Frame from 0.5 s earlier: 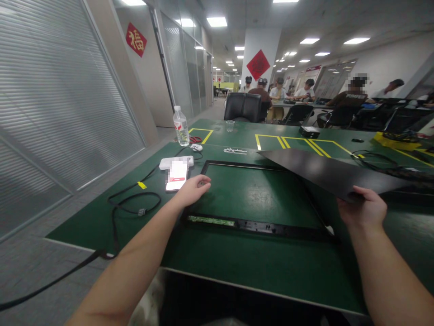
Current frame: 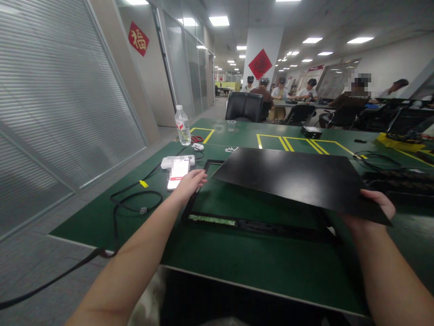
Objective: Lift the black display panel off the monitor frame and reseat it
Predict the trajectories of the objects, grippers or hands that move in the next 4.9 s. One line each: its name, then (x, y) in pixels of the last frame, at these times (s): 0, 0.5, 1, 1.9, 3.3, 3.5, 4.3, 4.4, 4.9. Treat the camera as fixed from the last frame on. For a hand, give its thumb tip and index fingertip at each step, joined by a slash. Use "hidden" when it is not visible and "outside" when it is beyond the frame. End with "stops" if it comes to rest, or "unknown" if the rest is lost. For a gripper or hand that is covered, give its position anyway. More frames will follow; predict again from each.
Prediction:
black display panel: (295, 177) (275, 182) (254, 179) (247, 179) (256, 188) stops
left hand: (206, 172)/(207, 173) (206, 174)/(208, 171) (196, 169)/(195, 164) (195, 168)/(191, 163) (211, 179)/(204, 175) (210, 179)/(205, 176) stops
right hand: (358, 191)/(356, 178) (342, 190)/(334, 183) unknown

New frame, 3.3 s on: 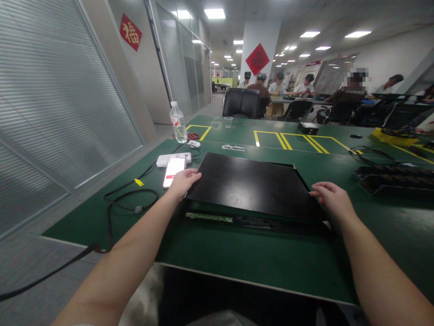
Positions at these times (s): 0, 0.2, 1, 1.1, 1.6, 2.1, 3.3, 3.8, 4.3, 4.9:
left hand: (207, 176)/(200, 172) (206, 176)/(200, 173) (205, 178)/(201, 175) (204, 178)/(201, 175) (204, 178)/(200, 175) (205, 178)/(200, 175) (203, 179)/(199, 175) (205, 178)/(200, 175) (201, 178)/(199, 176) (201, 183)/(199, 187)

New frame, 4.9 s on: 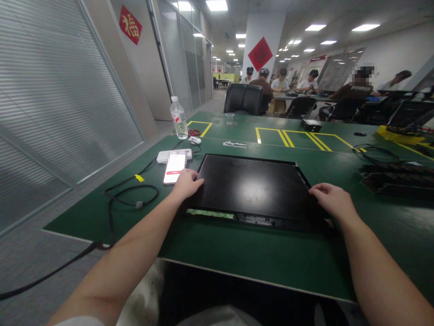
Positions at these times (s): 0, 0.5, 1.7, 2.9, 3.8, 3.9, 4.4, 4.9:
left hand: (202, 180)/(199, 184) (202, 180)/(200, 181) (200, 180)/(199, 175) (199, 181)/(198, 184) (202, 171)/(200, 169) (202, 171)/(200, 168) stops
right hand: (310, 190)/(310, 193) (311, 190)/(310, 193) (314, 190)/(315, 189) (319, 198)/(314, 193) stops

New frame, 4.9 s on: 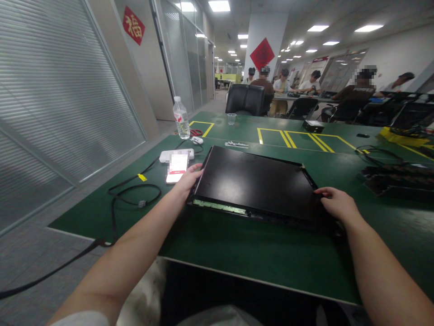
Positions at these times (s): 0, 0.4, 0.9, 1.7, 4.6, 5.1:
black display panel: (258, 181) (259, 180) (259, 182) (257, 183) hidden (352, 175)
left hand: (208, 170)/(202, 164) (212, 168)/(206, 163) (209, 175)/(210, 168) (213, 181)/(207, 176) (218, 226)/(230, 196) (219, 220)/(229, 195)

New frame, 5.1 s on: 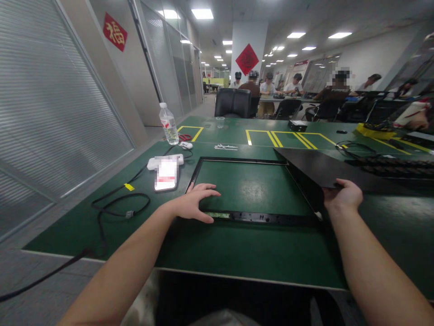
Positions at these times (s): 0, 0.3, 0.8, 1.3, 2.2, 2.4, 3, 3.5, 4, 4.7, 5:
black display panel: (332, 169) (330, 169) (328, 168) (327, 168) (291, 161) (271, 167) (244, 175) (235, 173) (235, 173) (242, 178) (243, 179)
left hand: (212, 224)/(220, 197) (212, 224)/(220, 196) (212, 223)/(219, 194) (211, 220)/(217, 193) (208, 187)/(207, 180) (202, 176)/(199, 173) (184, 168)/(186, 162) (181, 164)/(182, 160) (184, 164)/(186, 159) (195, 169)/(195, 163) (196, 170)/(197, 164)
right hand: (332, 180)/(341, 178) (329, 181)/(338, 177) (328, 181)/(336, 178) (327, 180)/(336, 177) (338, 177)/(342, 171) (332, 176)/(331, 168) (305, 184)/(301, 180) (306, 182)/(301, 177) (305, 181)/(303, 179) (306, 183)/(310, 182) (303, 184)/(307, 183)

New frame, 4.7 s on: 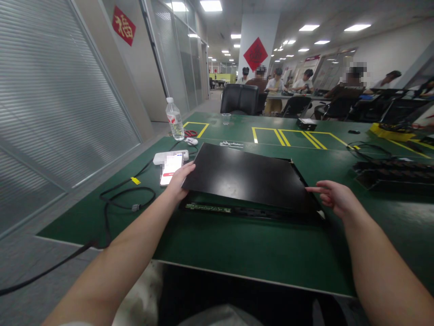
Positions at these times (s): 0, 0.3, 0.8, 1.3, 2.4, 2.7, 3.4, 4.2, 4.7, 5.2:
left hand: (199, 166)/(200, 160) (201, 166)/(201, 160) (200, 164)/(200, 163) (202, 165)/(202, 162) (204, 172)/(202, 169) (202, 178)/(202, 177) (203, 181)/(200, 181) (205, 183)/(201, 177) (215, 200)/(219, 189) (215, 205)/(220, 198)
right hand: (314, 184)/(319, 184) (310, 185)/(315, 184) (305, 188)/(307, 190) (306, 188)/(305, 191) (307, 188)/(308, 191) (307, 188)/(308, 191) (305, 188)/(311, 189) (305, 188)/(310, 191) stops

